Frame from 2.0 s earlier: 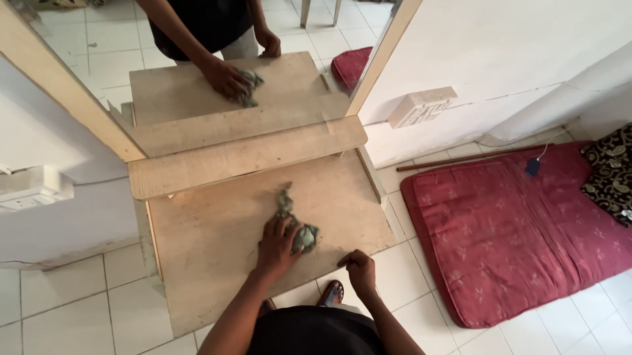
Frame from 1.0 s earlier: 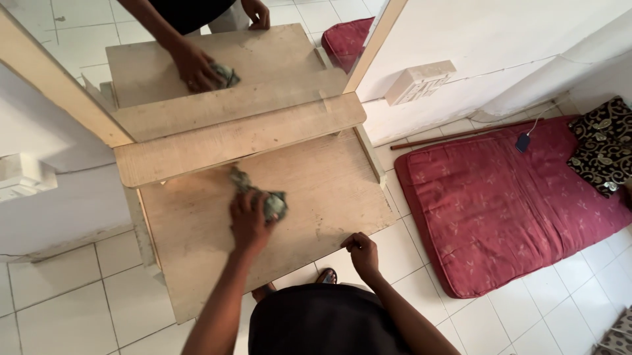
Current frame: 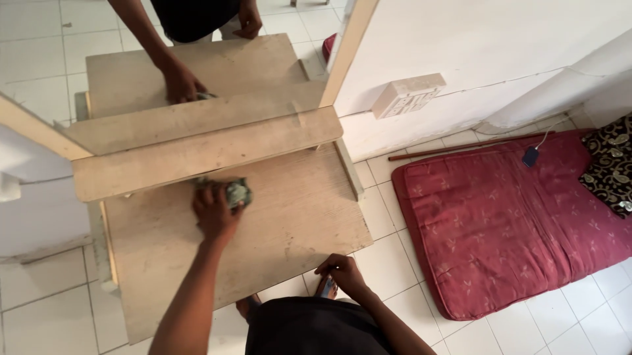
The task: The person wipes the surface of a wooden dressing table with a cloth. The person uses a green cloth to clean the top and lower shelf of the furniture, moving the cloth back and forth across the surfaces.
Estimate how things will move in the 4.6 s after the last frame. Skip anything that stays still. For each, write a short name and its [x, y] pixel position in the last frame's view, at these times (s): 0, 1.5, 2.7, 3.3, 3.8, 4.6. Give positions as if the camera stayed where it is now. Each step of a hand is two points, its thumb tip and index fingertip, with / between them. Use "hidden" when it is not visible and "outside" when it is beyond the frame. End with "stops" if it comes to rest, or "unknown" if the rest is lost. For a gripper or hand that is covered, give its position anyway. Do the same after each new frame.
green cloth: [231, 193] [268, 203] [327, 213] [263, 262] [179, 252] [190, 188]
left hand: [240, 203]/[223, 185] [275, 218]/[267, 196] [337, 230]/[331, 205] [270, 279]/[264, 253] [194, 266]/[174, 245] [212, 189]/[179, 175]
right hand: [328, 272]/[321, 271] [332, 270]/[322, 265] [363, 243]/[359, 221] [366, 243]/[366, 219] stops

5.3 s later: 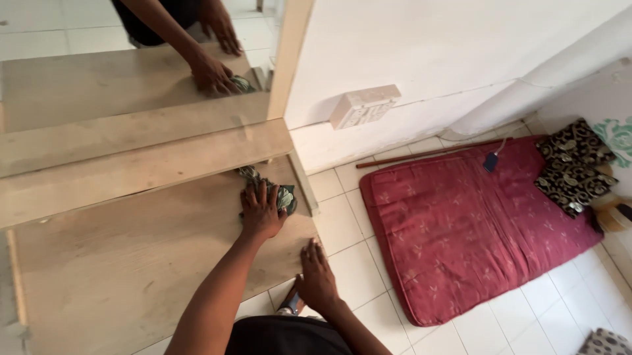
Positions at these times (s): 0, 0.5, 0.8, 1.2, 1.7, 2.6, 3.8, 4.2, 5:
green cloth: [276, 195] [283, 228] [253, 274] [165, 296] [130, 237] hidden [79, 284] [230, 247] [213, 252]
left hand: [285, 209]/[274, 183] [285, 248]/[287, 219] [257, 299]/[258, 267] [176, 321]/[171, 287] [150, 254]/[129, 230] [204, 189]/[188, 179] [115, 291]/[81, 278] [223, 255]/[220, 237] [176, 296]/[159, 278]
right hand: [297, 277]/[304, 247] [302, 267]/[297, 250] [309, 263]/[304, 247] [310, 262]/[309, 248] [308, 263]/[311, 251] [304, 280]/[309, 247] [304, 266]/[306, 244] [223, 303]/[228, 260] [229, 289]/[211, 275]

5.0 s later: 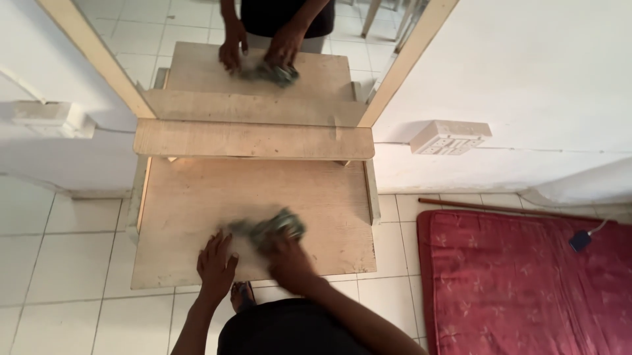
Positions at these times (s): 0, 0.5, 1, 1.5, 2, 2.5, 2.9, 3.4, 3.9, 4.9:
green cloth: [275, 230] [352, 209] [273, 255] [353, 221] [262, 223] [308, 234] [251, 226] [349, 228] [302, 237] [351, 209]
left hand: [235, 255]/[228, 235] [228, 252]/[227, 236] [232, 256]/[234, 237] [232, 261]/[236, 243] [227, 258]/[229, 238] [220, 273]/[227, 239] [219, 277]/[224, 240] [228, 277]/[223, 240] [237, 275]/[226, 239] [237, 278]/[225, 244]
right hand: [277, 265]/[267, 248] [349, 239]/[340, 224] [289, 281]/[275, 273] [328, 234]/[334, 216] [261, 257]/[255, 238] [278, 255]/[290, 233] [253, 265]/[242, 242] [322, 252]/[325, 227] [311, 264]/[298, 259] [344, 232]/[336, 223]

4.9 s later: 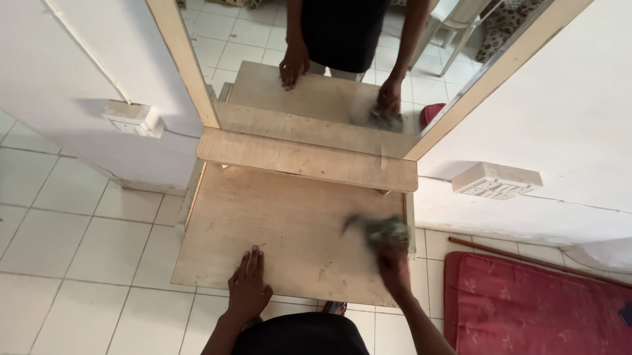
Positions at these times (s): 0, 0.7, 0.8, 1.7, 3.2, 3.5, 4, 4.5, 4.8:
green cloth: [385, 234] [307, 241] [345, 242] [355, 245] [285, 245] [352, 242] [345, 223] [389, 227] [347, 216]
left hand: [267, 288]/[260, 252] [250, 280]/[261, 264] [249, 279]/[259, 264] [241, 277]/[255, 259] [253, 275]/[259, 258] [257, 276]/[265, 257] [250, 275]/[262, 262] [242, 268]/[254, 262] [242, 267]/[255, 262]
right hand: [376, 256]/[369, 246] [308, 276]/[297, 261] [336, 275]/[331, 261] [339, 266]/[339, 244] [299, 280]/[283, 265] [358, 273]/[345, 261] [334, 253]/[335, 234] [369, 252]/[365, 233] [322, 232]/[334, 212]

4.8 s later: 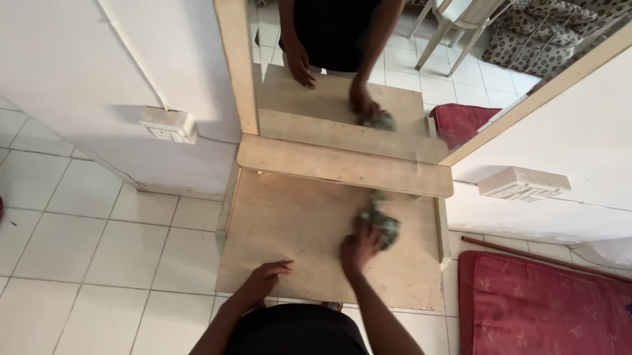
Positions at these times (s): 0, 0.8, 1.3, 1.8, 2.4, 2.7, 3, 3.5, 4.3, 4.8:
green cloth: [378, 225] [366, 242] [258, 224] [397, 253] [363, 271] [422, 266] [344, 267] [415, 264] [338, 251] [327, 251]
left hand: [277, 278]/[290, 273] [239, 235]/[239, 205] [236, 237]/[241, 207] [275, 270]/[279, 243] [294, 270]/[290, 247] [296, 271]/[287, 245] [296, 270]/[287, 245] [283, 270]/[285, 245] [262, 262]/[269, 242] [261, 264]/[271, 248]
right hand: [354, 241]/[364, 221] [345, 255]/[357, 235] [238, 255]/[236, 229] [375, 262]/[387, 244] [360, 299]/[355, 283] [408, 279]/[416, 260] [337, 293]/[336, 272] [393, 270]/[404, 253] [326, 263]/[343, 238] [315, 268]/[332, 242]

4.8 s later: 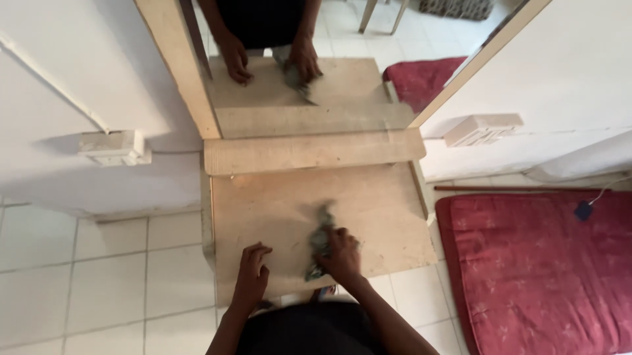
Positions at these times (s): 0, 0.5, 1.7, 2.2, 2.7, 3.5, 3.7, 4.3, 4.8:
green cloth: [324, 240] [370, 232] [397, 218] [348, 258] [372, 219] [377, 239] [333, 241] [340, 253] [273, 270]
left hand: [263, 270]/[269, 252] [267, 274]/[273, 257] [276, 271]/[275, 254] [278, 273]/[277, 254] [279, 275]/[278, 253] [265, 280]/[272, 261] [264, 276]/[269, 257] [257, 265]/[255, 245] [257, 267]/[255, 248]
right hand: [316, 258]/[326, 230] [364, 249]/[373, 221] [384, 228]/[398, 205] [356, 279]/[346, 251] [363, 233]/[376, 210] [360, 250]/[379, 230] [320, 253]/[340, 231] [326, 265]/[344, 242] [271, 298]/[266, 265]

